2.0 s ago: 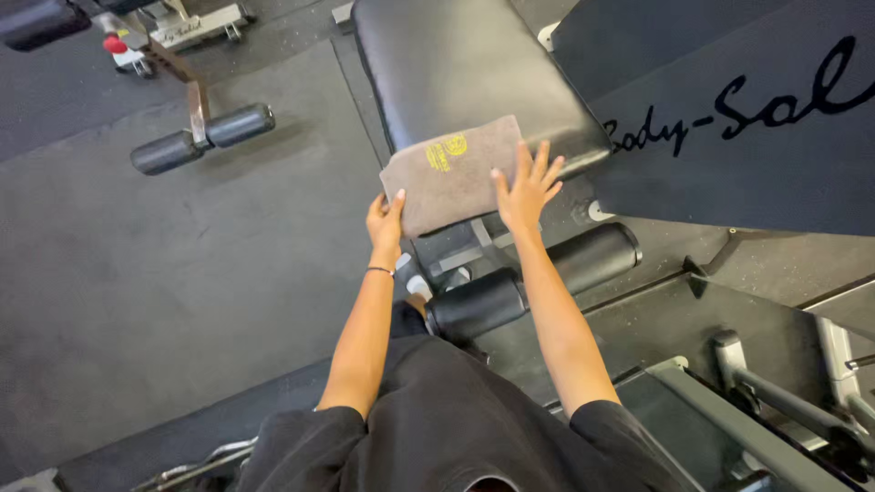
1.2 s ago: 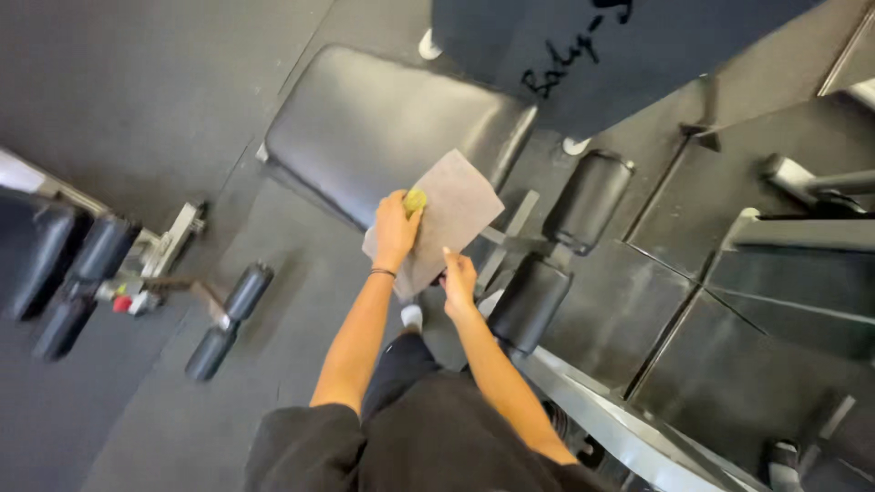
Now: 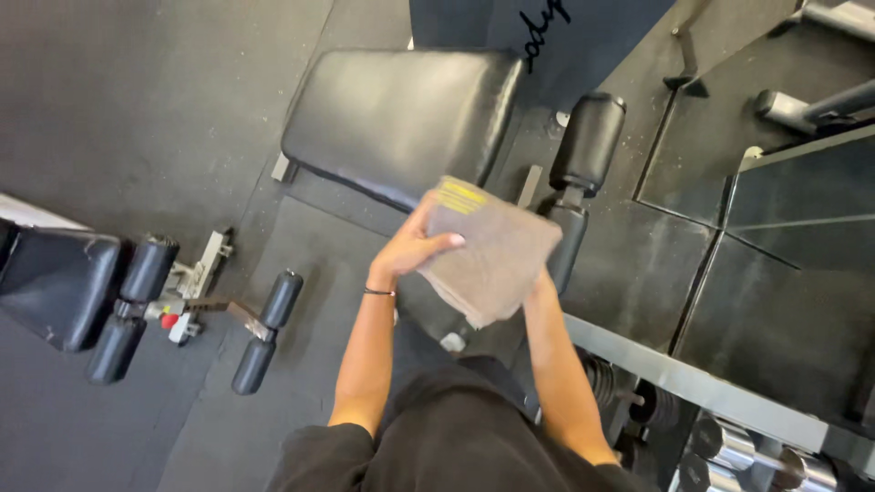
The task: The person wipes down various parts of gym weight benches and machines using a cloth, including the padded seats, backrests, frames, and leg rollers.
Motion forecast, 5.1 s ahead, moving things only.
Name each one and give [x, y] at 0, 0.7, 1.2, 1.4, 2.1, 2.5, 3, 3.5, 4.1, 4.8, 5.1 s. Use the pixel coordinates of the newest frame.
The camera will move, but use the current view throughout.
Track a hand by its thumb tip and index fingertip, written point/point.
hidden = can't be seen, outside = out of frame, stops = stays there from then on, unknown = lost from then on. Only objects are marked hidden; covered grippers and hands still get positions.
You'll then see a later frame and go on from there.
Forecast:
gray cloth with yellow logo: [487, 251] [465, 193] [466, 169] [450, 186] [439, 218] [443, 228] [430, 222] [422, 231] [435, 240] [448, 214] [442, 230]
left hand: [464, 236]/[455, 190] [405, 181]/[401, 160] [424, 166]/[428, 141] [417, 174]/[419, 153] [397, 209]/[404, 190] [400, 187]/[408, 176] [366, 175]/[369, 166] [351, 177]/[361, 167] stops
right hand: [563, 209]/[537, 185] [440, 181]/[468, 166] [455, 172]/[456, 150] [438, 195]/[435, 176] [433, 224]/[428, 206] [422, 221]/[428, 201] [405, 231]/[406, 208] [398, 234]/[407, 209] [462, 231]/[472, 212] [446, 223]/[444, 199] [424, 243]/[430, 220]

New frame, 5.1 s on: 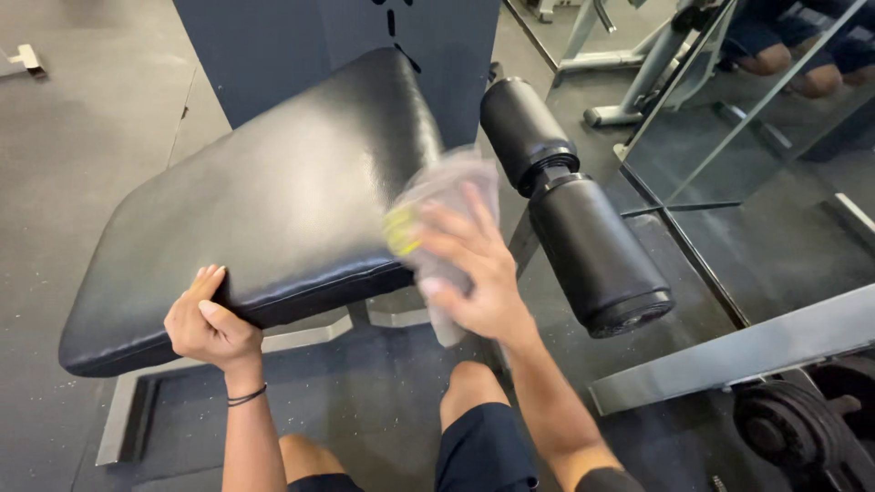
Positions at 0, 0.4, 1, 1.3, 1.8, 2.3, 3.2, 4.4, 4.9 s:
gray cloth with yellow logo: [447, 232] [433, 241] [383, 237] [363, 250] [310, 270] [313, 236] [289, 247] [293, 266] [362, 249]
left hand: [203, 303]/[224, 272] [197, 305]/[222, 276] [201, 304]/[220, 280] [197, 299]/[217, 278] [316, 293]/[295, 247] [372, 261]/[344, 202] [355, 288]/[309, 214] [316, 263]/[326, 214] [408, 245]/[404, 199]
right hand: [425, 284]/[410, 235] [403, 277]/[374, 261] [312, 273]/[309, 231] [303, 306]/[287, 254] [303, 203]/[269, 186] [515, 194]/[506, 174] [485, 194]/[478, 197] [474, 201]/[468, 203] [474, 198]/[465, 197]

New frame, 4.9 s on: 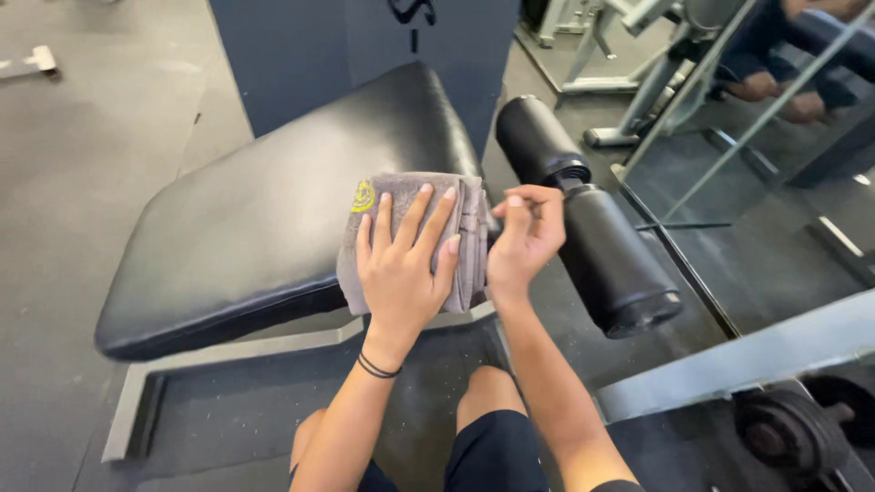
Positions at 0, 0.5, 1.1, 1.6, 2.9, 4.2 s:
gray cloth with yellow logo: [413, 242] [234, 293] [424, 251] [226, 299] [274, 286] [188, 309]
left hand: [456, 238]/[453, 197] [250, 287]/[246, 253] [469, 272]/[458, 213] [234, 298]/[237, 262] [317, 317]/[288, 277] [205, 321]/[204, 298]
right hand: [518, 197]/[508, 197] [517, 200]/[511, 203] [530, 208]/[526, 210] [527, 202]/[522, 203] [454, 176]/[461, 164] [499, 227]/[484, 214]

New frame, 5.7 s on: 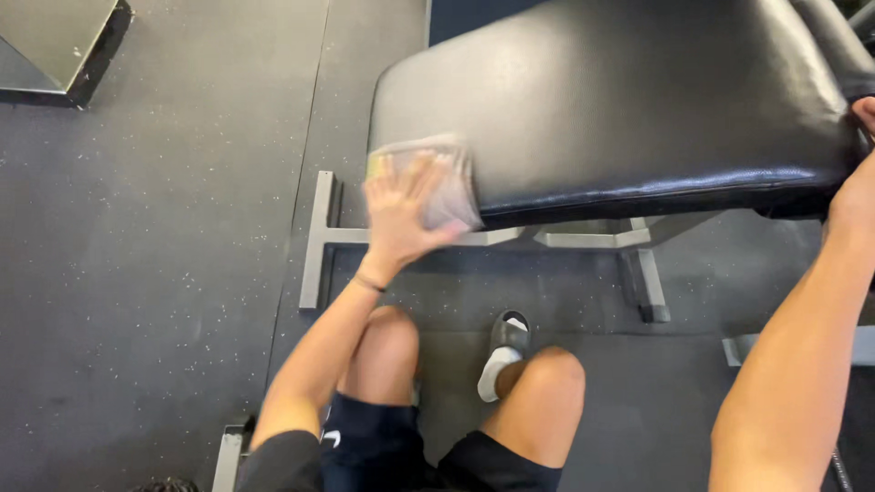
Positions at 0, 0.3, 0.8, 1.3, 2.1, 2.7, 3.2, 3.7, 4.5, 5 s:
gray cloth with yellow logo: [424, 186] [518, 181] [452, 180] [516, 176] [522, 183] [681, 157] [668, 160] [732, 134] [798, 144] [646, 129]
left hand: [466, 231]/[449, 167] [537, 237]/[540, 170] [490, 218]/[476, 160] [482, 221]/[473, 140] [428, 172]/[426, 141] [429, 183]/[424, 149] [428, 186]/[424, 153] [460, 223]/[449, 166] [432, 201]/[432, 163] [391, 162]/[367, 151]
right hand: outside/[869, 99] [846, 106]/[837, 97] outside/[867, 123] [445, 214]/[461, 159] [461, 208]/[471, 161] [619, 153]/[649, 119] [590, 165]/[617, 123] [657, 127]/[683, 91] [726, 97]/[792, 74] [586, 175]/[576, 130]

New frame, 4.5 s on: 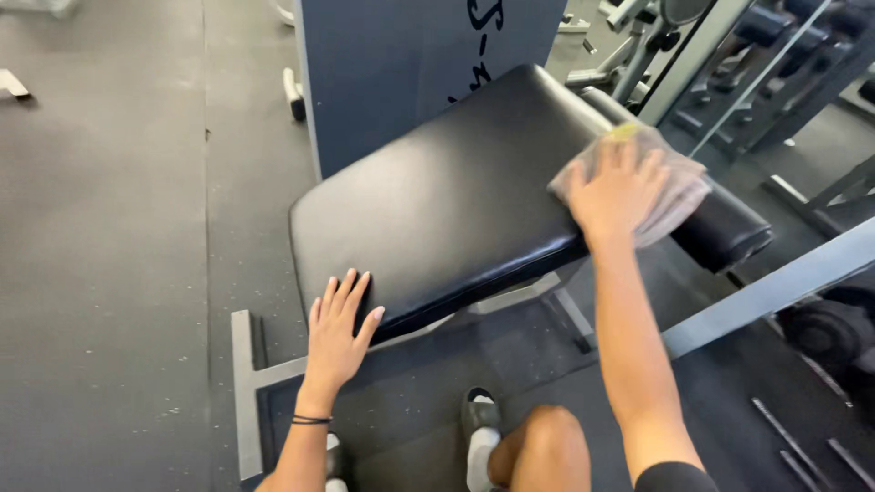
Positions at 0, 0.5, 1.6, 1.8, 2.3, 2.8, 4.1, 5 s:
gray cloth with yellow logo: [632, 184] [532, 202] [539, 174] [612, 138] [645, 158] [638, 125] [563, 271] [488, 307]
left hand: [380, 311]/[368, 277] [326, 288]/[297, 284] [394, 268]/[365, 238] [419, 284]/[395, 252] [410, 277]/[396, 252] [410, 273]/[399, 249] [409, 276]/[401, 251] [405, 279]/[397, 262]
right hand: [573, 166]/[606, 142] [503, 247]/[480, 215] [496, 192]/[500, 156] [584, 120]/[625, 119] [614, 129]/[650, 128] [613, 88]/[628, 110] [592, 241]/[587, 250] [498, 299]/[499, 286]

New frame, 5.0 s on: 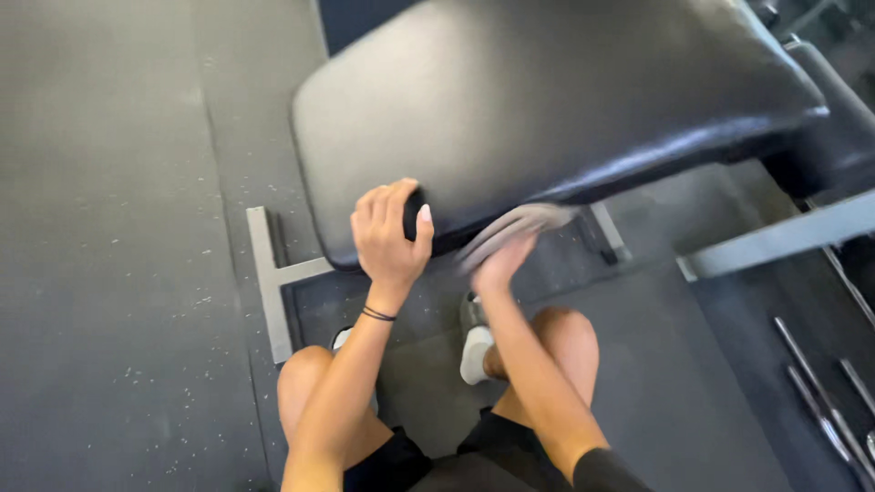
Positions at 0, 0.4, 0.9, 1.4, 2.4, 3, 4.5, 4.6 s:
gray cloth with yellow logo: [513, 231] [426, 250] [351, 277] [368, 287] [285, 142] [309, 189] [349, 60] [367, 54]
left hand: [423, 208]/[415, 186] [405, 314]/[400, 299] [292, 266]/[304, 237] [309, 259]/[341, 238] [278, 124]/[294, 115] [316, 186]/[299, 164] [365, 27]/[340, 37] [389, 29]/[369, 21]
right hand: [526, 224]/[527, 208] [425, 254]/[437, 235] [390, 323]/[389, 295] [544, 182]/[550, 158] [560, 179]/[546, 182] [564, 176]/[550, 176] [549, 180]/[541, 183] [550, 180]/[543, 184]

